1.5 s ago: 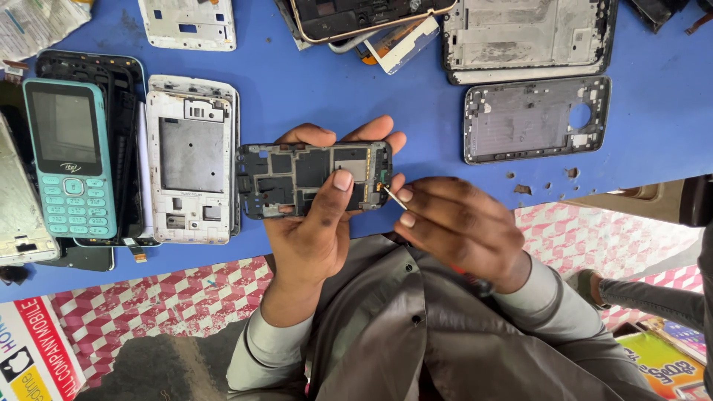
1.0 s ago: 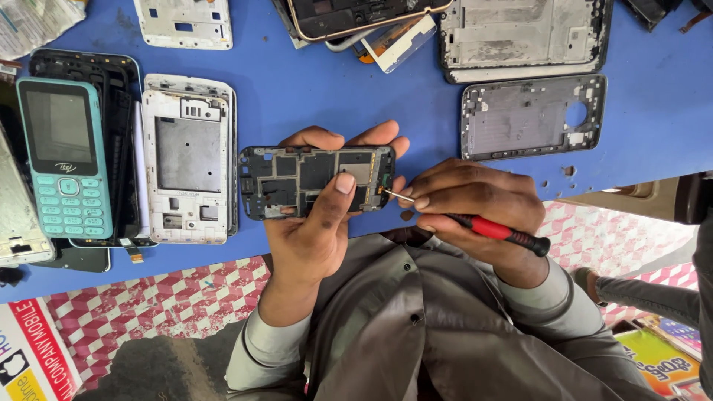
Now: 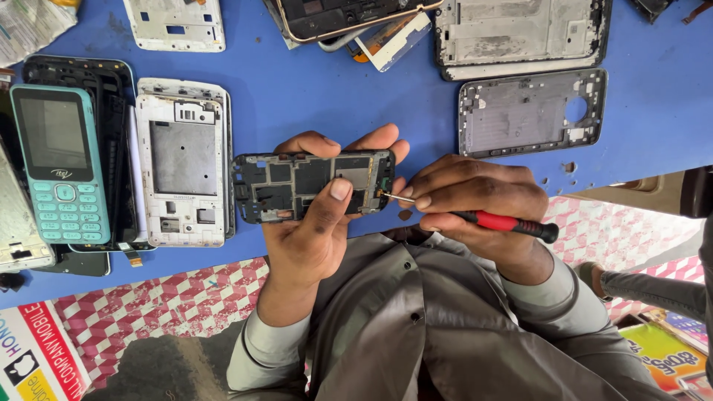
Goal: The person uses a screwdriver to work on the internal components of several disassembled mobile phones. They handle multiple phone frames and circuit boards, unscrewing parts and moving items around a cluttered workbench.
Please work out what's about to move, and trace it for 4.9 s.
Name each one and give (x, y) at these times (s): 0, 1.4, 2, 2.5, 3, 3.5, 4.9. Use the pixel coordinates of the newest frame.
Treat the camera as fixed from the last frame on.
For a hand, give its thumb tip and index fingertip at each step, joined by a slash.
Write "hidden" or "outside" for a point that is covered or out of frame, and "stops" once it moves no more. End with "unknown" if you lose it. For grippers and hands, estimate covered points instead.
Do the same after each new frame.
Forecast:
left hand: (345, 181)/(333, 151) (337, 177)/(334, 139) (347, 179)/(333, 155) (350, 181)/(336, 158) (352, 179)/(339, 156) (349, 177)/(336, 154) (348, 177)/(340, 132)
right hand: (422, 229)/(429, 203) (437, 228)/(441, 204) (417, 222)/(430, 207) (418, 217)/(433, 205) (416, 206)/(431, 200) (416, 207)/(432, 198) (418, 194)/(431, 182)

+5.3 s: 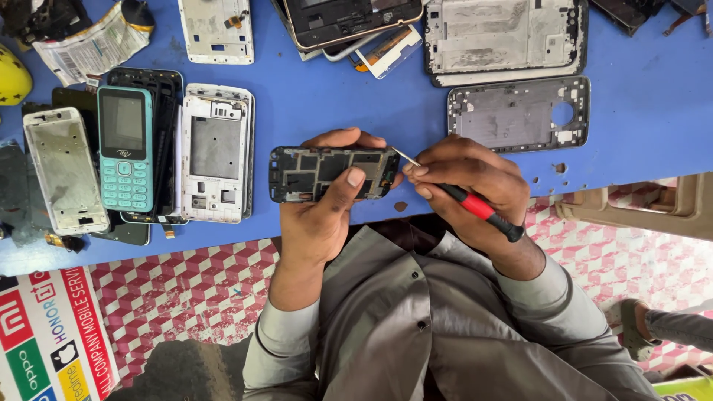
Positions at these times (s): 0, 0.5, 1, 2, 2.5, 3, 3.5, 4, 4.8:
dark phone chassis with metal shields: (333, 174) (337, 172) (331, 173) (346, 175) (349, 171) (351, 168) (353, 166) (353, 165) (365, 171)
left hand: (357, 172)/(353, 135) (355, 176)/(358, 130) (220, 205)/(368, 123) (250, 189)/(385, 143) (258, 172)/(383, 132) (269, 170)/(379, 121) (284, 175)/(387, 120) (288, 177)/(386, 126) (383, 181)/(396, 130)
right hand: (412, 182)/(422, 172) (428, 189)/(424, 173) (418, 186)/(418, 171) (437, 209)/(422, 186) (437, 215)/(421, 190) (443, 193)/(445, 168) (426, 196)/(431, 185) (426, 186)/(435, 180) (422, 179)/(434, 168)

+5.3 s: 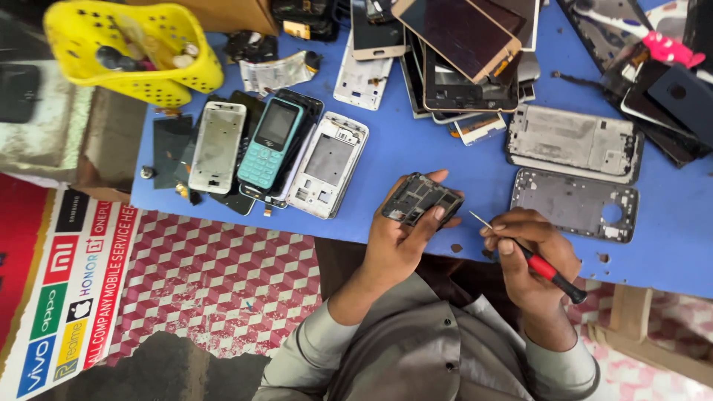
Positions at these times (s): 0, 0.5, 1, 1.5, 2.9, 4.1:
dark phone chassis with metal shields: (421, 202) (348, 218) hidden hidden hidden hidden
red and black screwdriver: (533, 261) (529, 259) (516, 249) (513, 244) (327, 122) (324, 115)
left hand: (438, 210)/(440, 177) (324, 229)/(323, 217) outside outside outside outside
right hand: (500, 236)/(501, 229) (495, 237)/(496, 231) (485, 227)/(485, 227) (477, 226)/(478, 218) (305, 104)/(307, 100) (301, 98)/(311, 102)

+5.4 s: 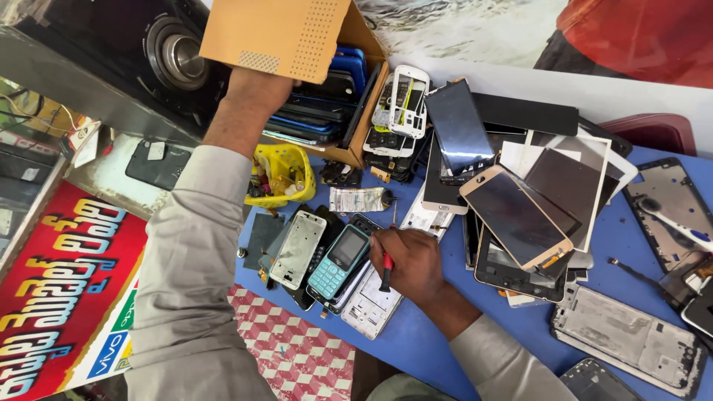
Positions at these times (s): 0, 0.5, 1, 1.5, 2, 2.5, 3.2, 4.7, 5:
red and black screwdriver: (389, 256) (389, 257) (390, 256) (390, 255) (391, 254) (390, 254) (389, 253) (420, 232) (422, 234)
cardboard box lid: (275, 33) (273, 40) (268, 51) (266, 54) (267, 53) (269, 53) (266, 52) hidden hidden
left hand: (290, 66)/(288, 51) (287, 49)/(287, 39) (274, 56)/(279, 49) (281, 62)/(280, 54) (286, 69)/(288, 58) (281, 70)/(286, 59) (281, 59)/(283, 47) (337, 258)/(320, 234) (351, 261)/(320, 230)
right hand: (373, 239)/(379, 246) (372, 238)/(378, 240) (373, 236)/(379, 237) (374, 236)/(379, 236) (374, 235)/(379, 236) (373, 235)/(378, 237) (372, 235)/(379, 238) (391, 232)/(391, 220) (392, 231)/(391, 223)

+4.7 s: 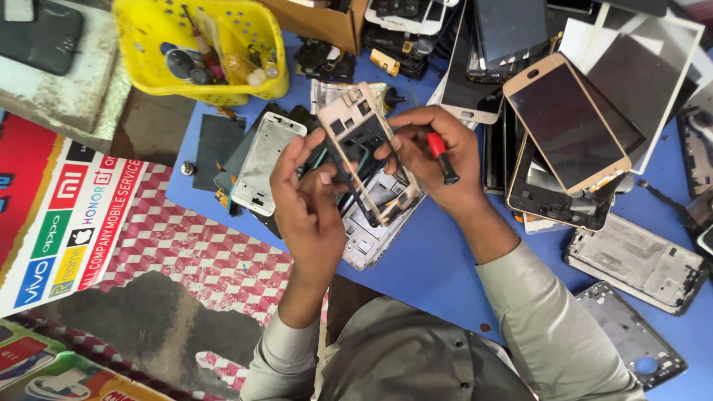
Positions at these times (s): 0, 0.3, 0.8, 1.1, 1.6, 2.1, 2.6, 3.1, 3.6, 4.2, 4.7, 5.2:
red and black screwdriver: (433, 140) (435, 143) (451, 132) (449, 133) (440, 144) (436, 146) (439, 144) (431, 147) (438, 133) (425, 139) stops
rose-gold phone frame: (370, 154) (377, 149) (418, 125) (412, 128) (373, 140) (358, 139) (358, 140) (353, 145) (335, 39) hidden hidden hidden
black plastic phone midframe: (361, 158) (358, 166) (339, 153) (337, 152) (347, 144) (353, 141) (356, 142) (350, 148) (326, 37) hidden hidden hidden
left hand: (327, 172)/(303, 139) (344, 176)/(301, 134) (319, 177)/(284, 143) (322, 178)/(286, 145) (339, 173)/(306, 135) (340, 169)/(316, 132) (338, 167)/(318, 127) (333, 176)/(316, 133) (277, 88)/(285, 44) outside outside outside
right hand: (395, 140)/(395, 123) (396, 138)/(396, 127) (419, 117)/(417, 109) (416, 119)/(414, 109) (399, 130)/(397, 120) (393, 139)/(392, 124) (396, 138)/(391, 125) (389, 144)/(382, 128) (414, 116)/(393, 120) (398, 124)/(380, 130) stops

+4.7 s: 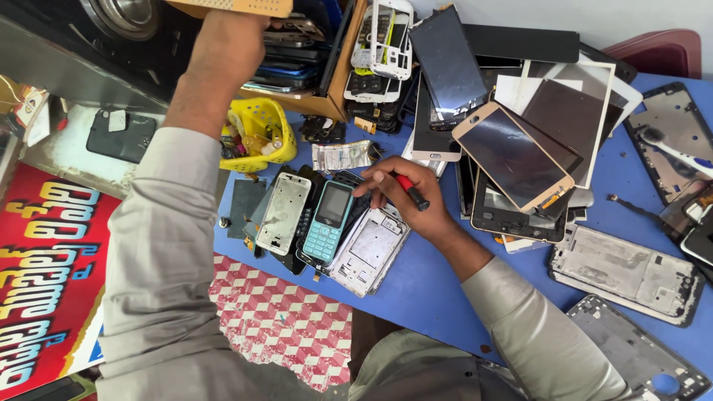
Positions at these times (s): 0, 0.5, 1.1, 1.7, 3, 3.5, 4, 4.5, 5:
cardboard box lid: (232, 7) (229, 1) outside outside outside (218, 5) outside outside outside
left hand: (256, 27)/(264, 21) (261, 14)/(271, 8) (269, 32)/(257, 10) (258, 28)/(277, 11) outside (279, 118)/(278, 106) (261, 17)/(273, 0) (266, 8)/outside outside
right hand: (378, 173)/(365, 177) (378, 174)/(366, 178) (377, 174)/(365, 180) (375, 174)/(363, 180) (371, 178)/(360, 184) (373, 180)/(362, 183) (368, 180)/(360, 184) stops

